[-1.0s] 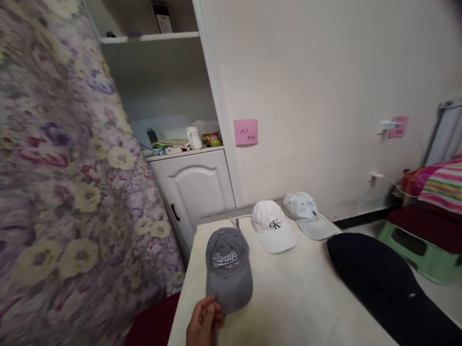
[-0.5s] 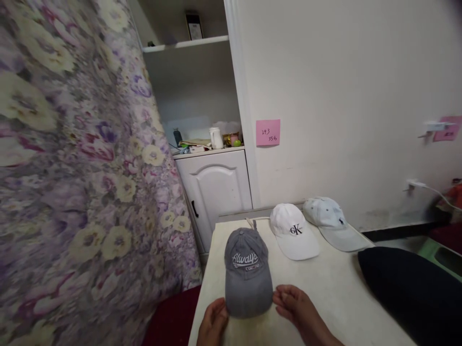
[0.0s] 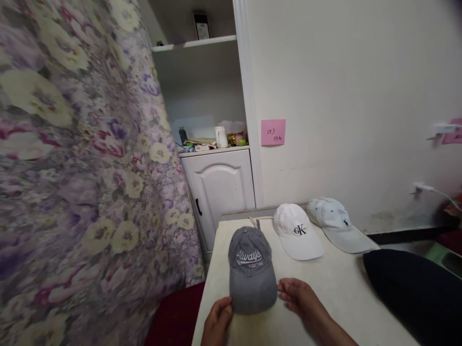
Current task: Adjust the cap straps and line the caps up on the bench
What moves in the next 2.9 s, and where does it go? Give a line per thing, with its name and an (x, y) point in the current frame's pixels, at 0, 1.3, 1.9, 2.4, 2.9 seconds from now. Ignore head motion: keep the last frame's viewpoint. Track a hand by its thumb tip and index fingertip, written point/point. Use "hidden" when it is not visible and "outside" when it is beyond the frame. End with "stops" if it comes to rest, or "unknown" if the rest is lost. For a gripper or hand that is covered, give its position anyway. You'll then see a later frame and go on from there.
gray cap with Always lettering: (252, 268) (274, 234) (327, 342) outside (335, 341)
right hand: (279, 283)/(281, 284) (294, 252)/(286, 237) outside/(347, 321) outside/(356, 342) (364, 318)/(345, 314)

